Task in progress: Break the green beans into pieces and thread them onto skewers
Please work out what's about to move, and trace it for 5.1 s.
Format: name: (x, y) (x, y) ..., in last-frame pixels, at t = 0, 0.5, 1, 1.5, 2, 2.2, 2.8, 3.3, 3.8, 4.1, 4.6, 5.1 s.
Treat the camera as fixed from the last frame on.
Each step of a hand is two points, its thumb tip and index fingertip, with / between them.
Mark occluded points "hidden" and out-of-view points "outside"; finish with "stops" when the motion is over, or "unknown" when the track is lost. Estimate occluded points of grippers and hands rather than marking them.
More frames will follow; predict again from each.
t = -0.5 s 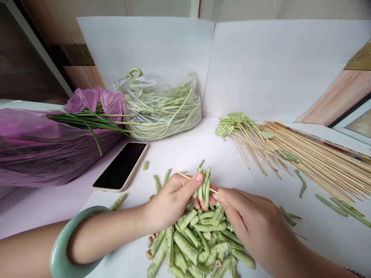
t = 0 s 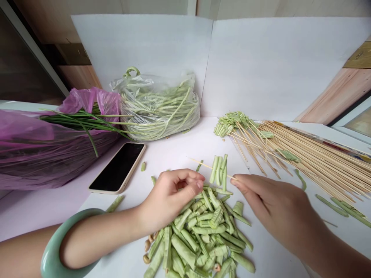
bamboo skewer with green bean pieces: (220, 171) (232, 165) (230, 168) (221, 177) (223, 175) (221, 176) (219, 180) (213, 186) (228, 168) (225, 171) (223, 173) (222, 175)
short green bean piece: hidden hidden (188, 167) (190, 167) (190, 166) (189, 167) (198, 174) (203, 181) (216, 163) (213, 167) (212, 170) (211, 172)
left hand: (203, 178)/(207, 184) (195, 196)/(205, 196) (191, 166)/(190, 163) (195, 163)/(192, 161) (196, 165)/(196, 161) (196, 165)/(195, 161) (206, 174)/(205, 168) (210, 181)/(205, 168) (219, 219)/(229, 213) (213, 205)/(218, 211) (199, 167)/(191, 160) (197, 164)/(190, 162)
right hand: (246, 183)/(242, 197) (255, 176)/(250, 185) (254, 176)/(247, 184) (253, 183)/(238, 190) (254, 181)/(241, 189) (252, 181)/(239, 189) (252, 186)/(239, 195) (239, 191)/(232, 203) (253, 177)/(247, 186) (249, 179)/(242, 187) (248, 180)/(244, 192) (251, 181)/(244, 193)

